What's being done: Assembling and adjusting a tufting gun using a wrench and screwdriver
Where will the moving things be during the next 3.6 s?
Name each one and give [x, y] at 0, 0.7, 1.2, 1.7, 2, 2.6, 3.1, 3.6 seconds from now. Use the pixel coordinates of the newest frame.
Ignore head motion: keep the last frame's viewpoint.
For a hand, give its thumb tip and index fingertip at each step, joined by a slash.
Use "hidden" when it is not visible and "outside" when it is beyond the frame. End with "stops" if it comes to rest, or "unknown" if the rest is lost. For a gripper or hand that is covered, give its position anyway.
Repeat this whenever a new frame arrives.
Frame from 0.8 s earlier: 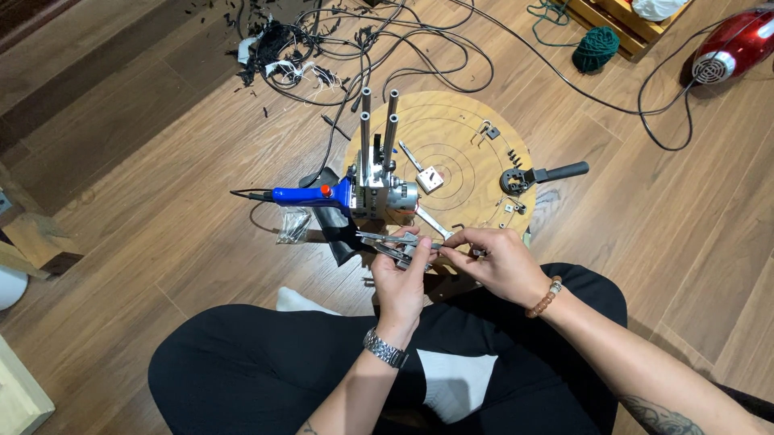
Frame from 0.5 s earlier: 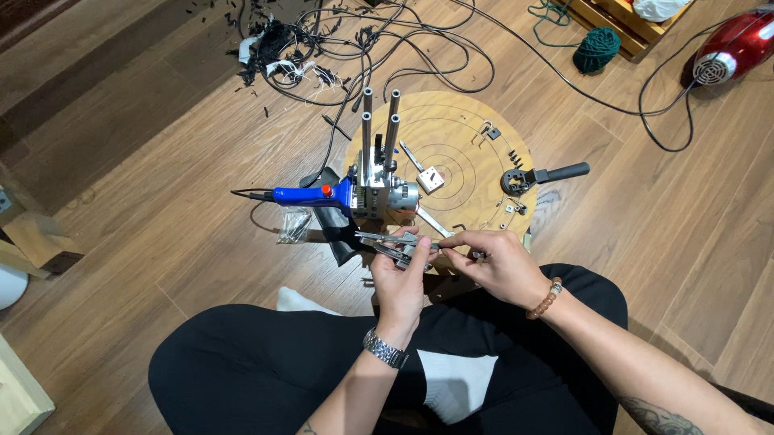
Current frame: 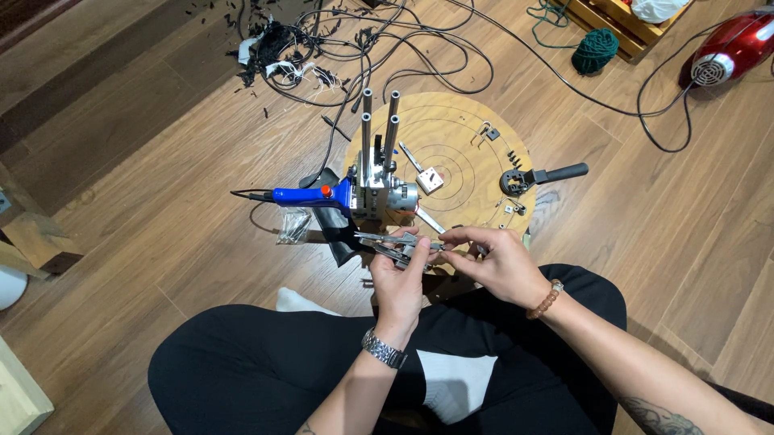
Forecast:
slim steel scissor blades: [400, 240] [400, 240] [401, 241] [400, 241] [401, 241] [405, 242] [427, 243] [425, 242]
left hand: [429, 240]/[418, 228] [432, 245]/[414, 228] [432, 247]/[415, 229] [430, 247]/[413, 229] [431, 247]/[414, 230] [430, 246]/[416, 231] [416, 251]/[418, 232] [413, 244]/[418, 230]
right hand: [450, 256]/[442, 242] [450, 255]/[442, 246] [448, 255]/[439, 249] [446, 256]/[440, 247] [447, 256]/[440, 250] [444, 256]/[437, 246] [469, 257]/[465, 248] [466, 257]/[461, 245]

